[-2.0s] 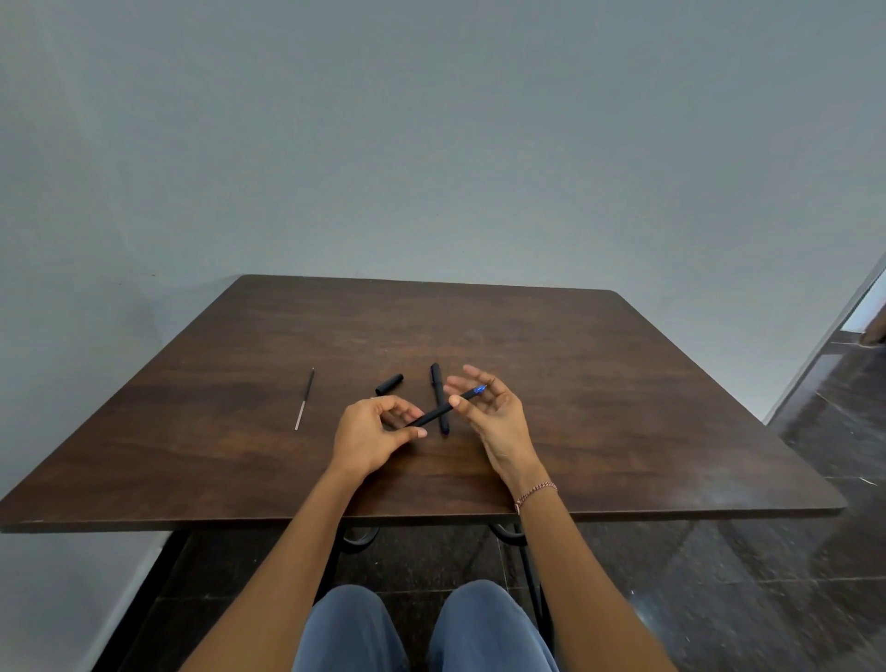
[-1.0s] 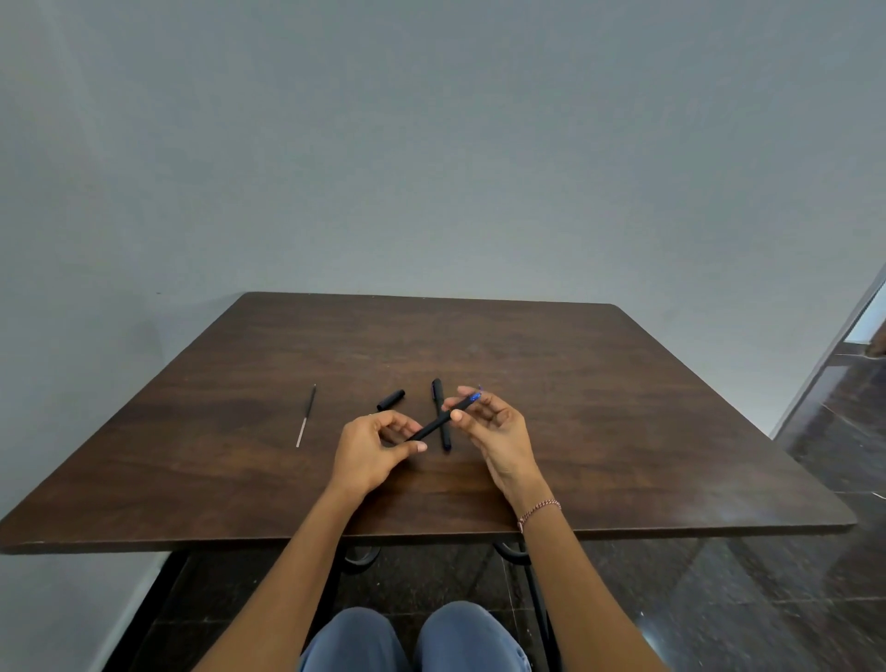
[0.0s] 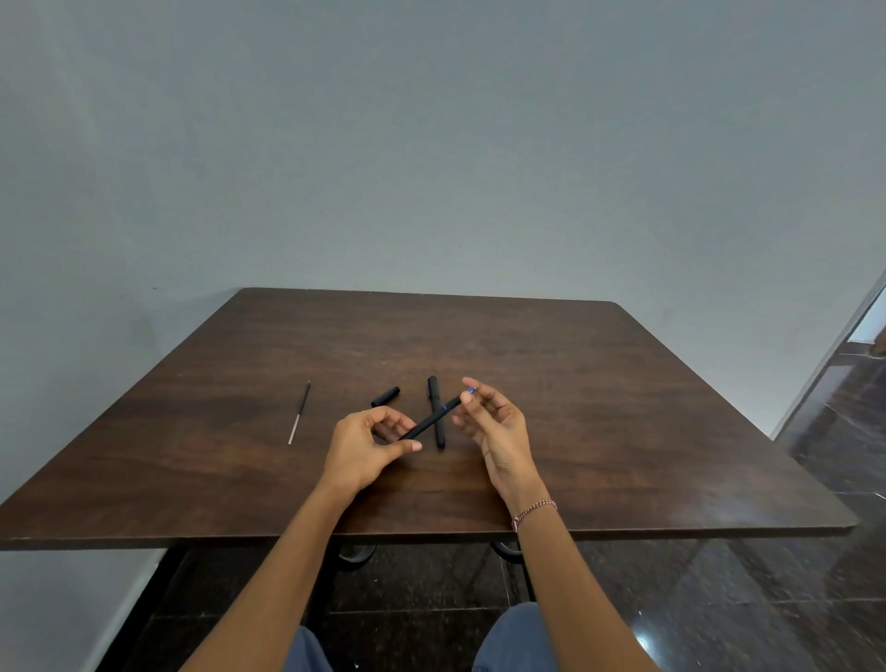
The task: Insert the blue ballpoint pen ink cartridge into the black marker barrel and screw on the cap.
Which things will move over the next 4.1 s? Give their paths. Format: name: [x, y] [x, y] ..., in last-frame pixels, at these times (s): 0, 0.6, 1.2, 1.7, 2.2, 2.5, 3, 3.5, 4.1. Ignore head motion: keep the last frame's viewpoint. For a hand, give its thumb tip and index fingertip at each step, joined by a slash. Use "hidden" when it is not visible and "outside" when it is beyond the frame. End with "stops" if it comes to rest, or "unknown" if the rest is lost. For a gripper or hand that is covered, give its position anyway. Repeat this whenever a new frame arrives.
black marker with blue tip: [433, 418] [433, 418] [434, 420] [434, 419] [434, 420] [434, 421] [391, 375] [370, 370] [372, 371]
black marker cap with blue clip: [386, 396] [386, 396] [386, 396] [386, 396] [386, 396] [386, 396] [386, 396] [401, 383] [415, 370]
left hand: [422, 449]/[414, 430] [423, 447]/[412, 430] [423, 449]/[413, 431] [423, 448]/[413, 429] [420, 449]/[412, 430] [421, 448]/[412, 430] [390, 413]/[377, 399] [376, 406]/[364, 395] [377, 405]/[365, 394]
right hand: [459, 401]/[461, 381] [454, 403]/[459, 385] [459, 399]/[460, 387] [456, 402]/[460, 386] [454, 407]/[459, 390] [453, 407]/[459, 386] [447, 390]/[449, 373] [389, 391]/[384, 391] [420, 374]/[423, 357]

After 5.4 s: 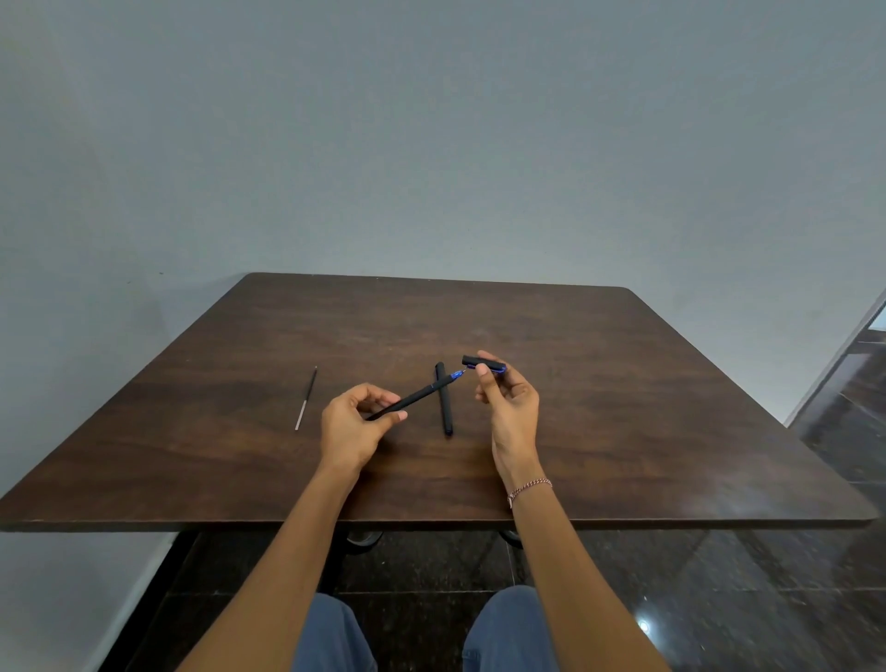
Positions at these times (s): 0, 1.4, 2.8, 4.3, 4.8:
black marker with blue tip: [413, 398] [419, 397] [442, 395] [449, 403] [489, 389]
black marker cap with blue clip: [483, 364] [472, 379] [480, 370] [479, 371] [498, 351]
left hand: [406, 416]/[398, 402] [412, 411]/[403, 397] [419, 415]/[417, 401] [428, 447]/[426, 424] [495, 443]/[482, 421]
right hand: [478, 367]/[479, 355] [465, 373]/[464, 368] [471, 379]/[486, 355] [456, 391]/[482, 355] [493, 366]/[500, 335]

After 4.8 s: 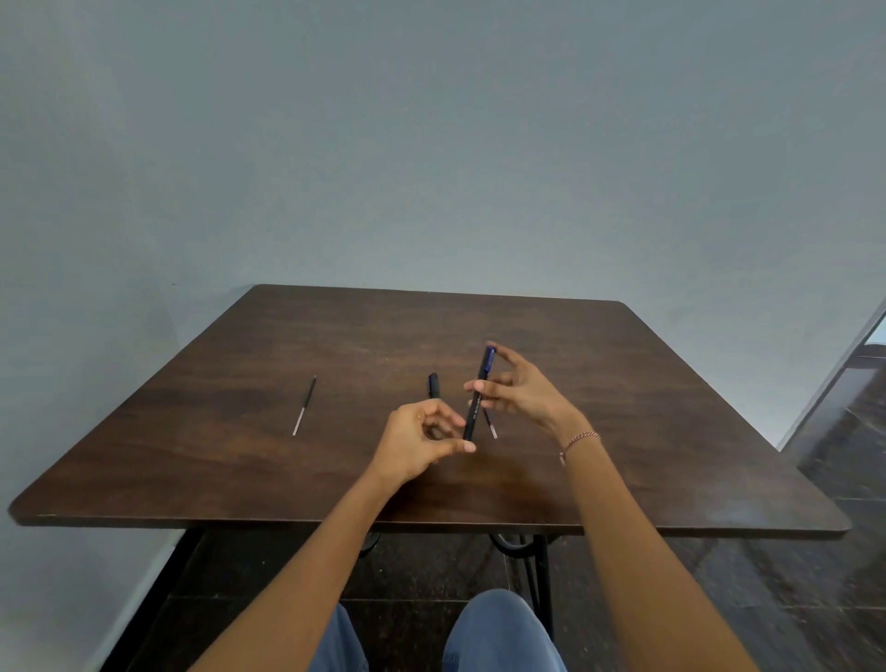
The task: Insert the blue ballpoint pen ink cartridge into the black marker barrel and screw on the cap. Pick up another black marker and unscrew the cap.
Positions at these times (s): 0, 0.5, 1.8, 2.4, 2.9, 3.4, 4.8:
black marker with blue tip: [476, 399] [557, 414] [543, 415] stops
black marker cap with blue clip: [486, 363] [546, 389] [533, 388] stops
black marker barrel: [437, 418] [437, 418] [437, 418] [437, 417] [436, 416] [431, 409] [421, 402]
black marker cap with blue clip: [433, 385] [433, 385] [433, 385] [434, 384] [434, 384] [435, 369] [410, 365]
left hand: [479, 451]/[468, 430] [586, 450]/[561, 437] [573, 427]/[537, 386] [467, 403]/[440, 367] [453, 440]/[431, 382] [433, 435]/[411, 382] [398, 363]/[420, 357]
right hand: [480, 377]/[488, 347] [556, 366]/[550, 385] [553, 364]/[550, 378] [523, 328]/[508, 335] [445, 378]/[430, 365] [430, 373]/[426, 351] [419, 383]/[403, 389]

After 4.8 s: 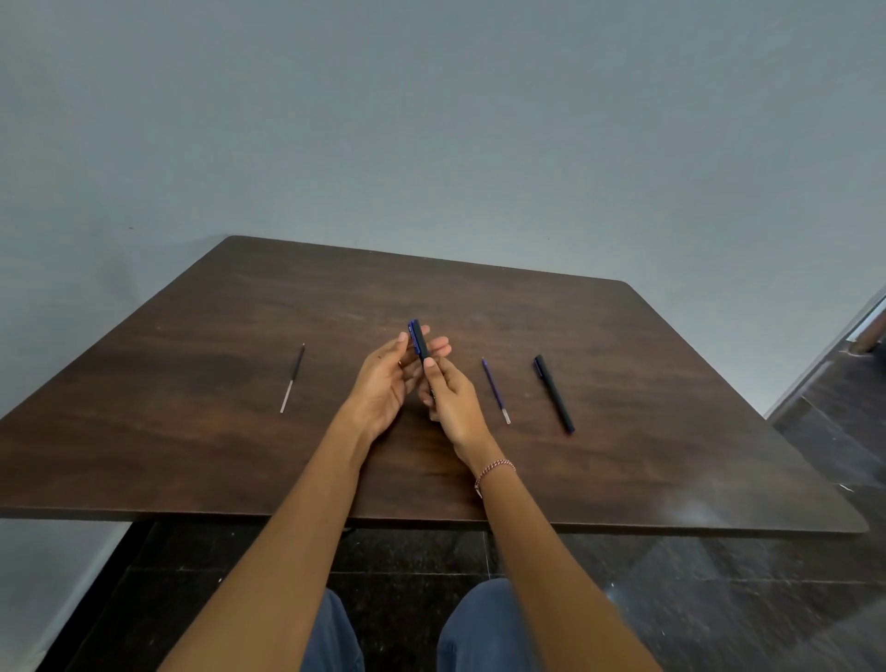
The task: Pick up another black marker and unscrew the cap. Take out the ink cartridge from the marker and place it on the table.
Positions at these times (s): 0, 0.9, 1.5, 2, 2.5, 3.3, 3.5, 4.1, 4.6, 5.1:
black marker barrel: [431, 381] [426, 382] [453, 370] [451, 370] [426, 391] [417, 410] [421, 407] stops
black marker cap with blue clip: [417, 338] [407, 339] [405, 348] [406, 373] stops
black and blue marker tip section: hidden hidden [453, 324] [437, 325] [441, 331] [406, 344] [409, 343] [405, 343] [406, 342] [413, 337]
left hand: [404, 335]/[429, 329] [409, 344]/[409, 330] [408, 346]/[393, 337] [408, 362]/[397, 358] [399, 334]/[405, 323] [414, 343]/[410, 327] [397, 339]/[413, 322] [394, 335]/[411, 323] [409, 342]/[404, 322] [404, 351]/[422, 339]
right hand: [428, 358]/[409, 364] [419, 362]/[410, 387] [455, 359]/[435, 349] [441, 355]/[442, 343] [429, 363]/[422, 355] [396, 389]/[409, 371] [398, 387]/[414, 367] [399, 387]/[413, 365] [398, 388]/[412, 361] [404, 384]/[417, 358]

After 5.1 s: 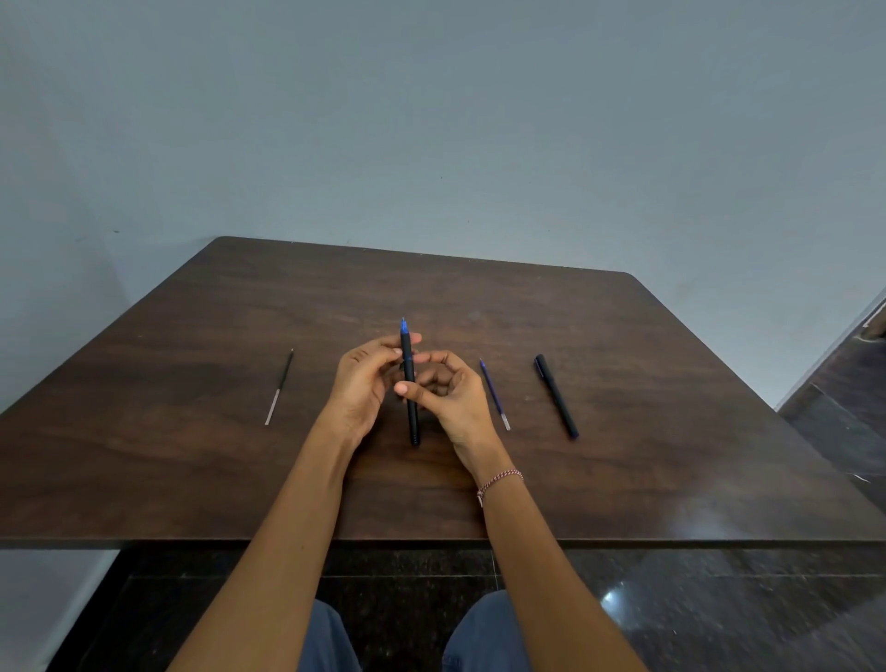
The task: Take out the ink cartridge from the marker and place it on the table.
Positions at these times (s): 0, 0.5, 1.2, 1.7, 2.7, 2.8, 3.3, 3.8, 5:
black marker barrel: [413, 409] [412, 409] [412, 408] [414, 408] [412, 405] [412, 404] [407, 415] [401, 427] [421, 390]
black and blue marker tip section: [406, 339] [406, 338] [404, 338] [403, 336] [404, 335] [409, 334] [387, 326] [350, 321] [380, 362]
blue ink cartridge: hidden hidden hidden hidden hidden hidden [395, 358] [376, 367] [427, 333]
left hand: [397, 354]/[415, 342] [396, 348]/[408, 329] [390, 339]/[399, 316] [390, 340]/[409, 329] [385, 334]/[403, 330] [392, 340]/[408, 332] [384, 336]/[384, 329] [350, 328]/[345, 320] [372, 364]/[364, 354]
right hand: [396, 390]/[411, 362] [396, 388]/[413, 357] [394, 389]/[412, 358] [393, 386]/[409, 360] [395, 384]/[404, 356] [397, 380]/[407, 356] [388, 388]/[396, 369] [377, 405]/[385, 381] [407, 370]/[446, 332]

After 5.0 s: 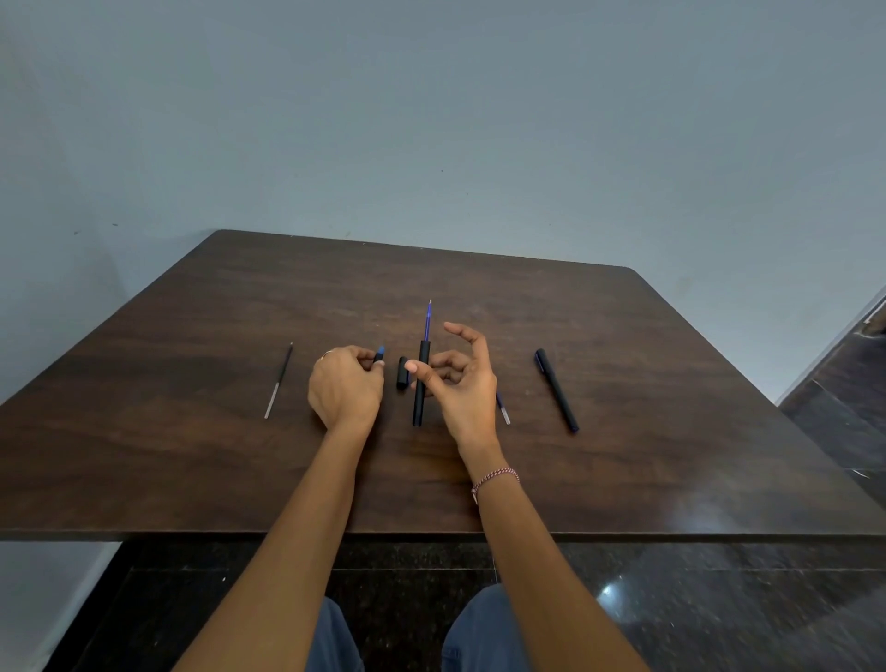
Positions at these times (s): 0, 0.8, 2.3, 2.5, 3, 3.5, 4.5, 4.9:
black marker barrel: [421, 384] [413, 398] [417, 383] [419, 379] [423, 376] [424, 373] [434, 369] [435, 374]
blue ink cartridge: [426, 327] [396, 343] [367, 340] [360, 337] [345, 333] [285, 346] [274, 380] [274, 380]
left hand: [372, 358]/[364, 348] [384, 330]/[385, 328] [348, 321]/[337, 313] [339, 320]/[327, 315] [320, 318]/[306, 311] [278, 316]/[278, 307] [278, 323]/[269, 314] [370, 354]/[366, 335]
right hand: [406, 364]/[446, 326] [390, 380]/[412, 351] [397, 378]/[401, 358] [403, 374]/[404, 356] [408, 367]/[408, 356] [410, 367]/[410, 357] [416, 359]/[424, 351] [421, 355]/[433, 328]

